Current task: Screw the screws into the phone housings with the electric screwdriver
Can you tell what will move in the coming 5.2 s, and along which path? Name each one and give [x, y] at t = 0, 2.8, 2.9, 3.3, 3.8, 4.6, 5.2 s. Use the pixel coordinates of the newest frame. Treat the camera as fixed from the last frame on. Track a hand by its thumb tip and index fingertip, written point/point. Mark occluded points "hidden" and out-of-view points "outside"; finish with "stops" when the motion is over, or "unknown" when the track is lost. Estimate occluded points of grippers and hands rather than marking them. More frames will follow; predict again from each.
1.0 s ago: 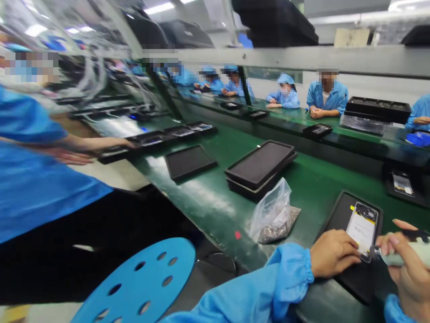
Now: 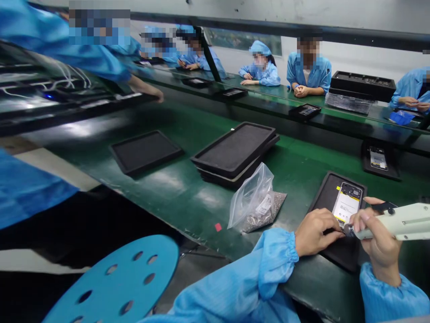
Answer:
white electric screwdriver: [403, 223] hidden hidden [395, 221] [398, 223] [391, 221] [367, 191]
left hand: [345, 236]/[342, 236] [258, 194]/[256, 201] [256, 195]/[255, 201] [238, 189]/[242, 193] [334, 236]/[332, 237] [339, 245]/[333, 233] [253, 197]/[259, 195]

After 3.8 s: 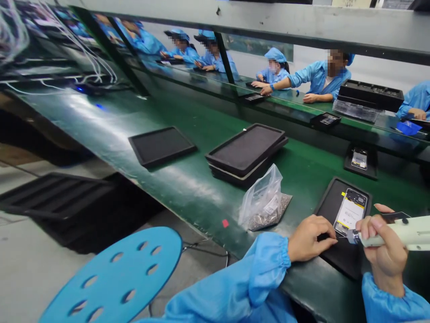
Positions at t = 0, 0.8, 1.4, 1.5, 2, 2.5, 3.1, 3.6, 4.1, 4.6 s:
white electric screwdriver: [405, 232] [398, 229] [374, 198] [373, 198] [369, 198] [365, 198] [359, 197] [389, 219] [394, 221] [403, 233]
left hand: [339, 242]/[336, 242] [344, 251]/[338, 238] [262, 196]/[267, 194] [266, 200]/[271, 198] [270, 202]/[273, 201] [271, 198]/[271, 203] [270, 200]/[269, 205] [264, 191]/[263, 195] [328, 218]/[330, 221] [338, 230]/[340, 217]
right hand: [376, 220]/[379, 210] [362, 216]/[361, 218] [344, 195]/[351, 190] [344, 195]/[350, 190] [340, 196]/[347, 189] [338, 195]/[344, 191] [335, 197]/[340, 190] [355, 208]/[355, 213] [356, 210]/[358, 207] [363, 214]/[368, 203]

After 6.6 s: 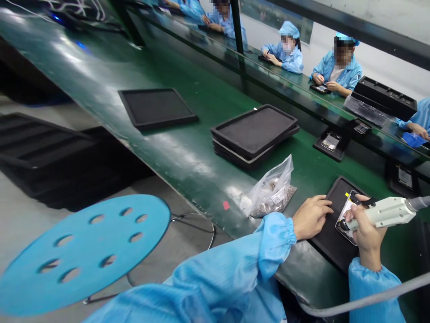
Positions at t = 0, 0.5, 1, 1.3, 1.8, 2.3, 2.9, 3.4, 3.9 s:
white electric screwdriver: [386, 214] [391, 215] [393, 222] [396, 224] [393, 217] [387, 213] [386, 212] [378, 211] [414, 243]
left hand: [323, 217]/[334, 215] [330, 230]/[338, 222] [336, 232]/[338, 230] [337, 231]/[337, 230] [339, 243]/[340, 216] [338, 244]/[340, 216] [336, 243]/[340, 216] [337, 244]/[340, 215] [331, 248]/[340, 224]
right hand: [352, 204]/[357, 200] [352, 205]/[356, 205] [353, 209]/[353, 216] [356, 210]/[356, 223] [354, 207]/[357, 212] [350, 204]/[354, 207] [349, 204]/[355, 199] [345, 204]/[348, 214] [403, 231]/[410, 215]

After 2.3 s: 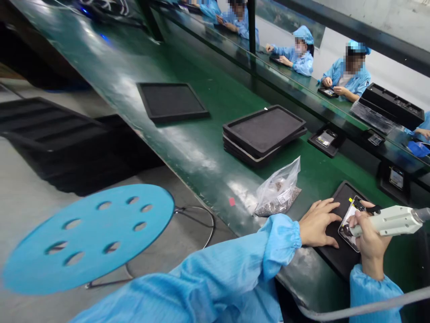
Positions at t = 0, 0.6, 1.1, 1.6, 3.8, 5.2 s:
white electric screwdriver: [391, 222] [391, 221] [382, 219] [416, 254] [342, 248] [342, 248]
black foam tray with phone housing: hidden hidden hidden hidden [371, 165] outside
left hand: [340, 249]/[343, 221] [339, 249]/[343, 221] [339, 249]/[343, 220] [333, 253]/[343, 229] [375, 163]/[369, 161] outside
right hand: [355, 210]/[359, 213] [355, 210]/[360, 206] [350, 209]/[353, 220] [410, 241]/[417, 226] [376, 175]/[377, 180] outside

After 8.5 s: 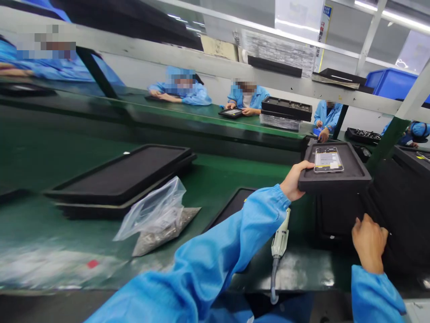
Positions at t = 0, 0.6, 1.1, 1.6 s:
black foam tray with phone housing: [333, 165] [303, 160] [300, 168] [290, 169]
left hand: [314, 166]/[323, 166] [282, 162]/[294, 158] [280, 171]/[289, 166] [271, 174]/[274, 168]
right hand: [361, 222]/[364, 222] [366, 219]/[368, 211] [350, 209]/[354, 213] [342, 213]/[344, 218]

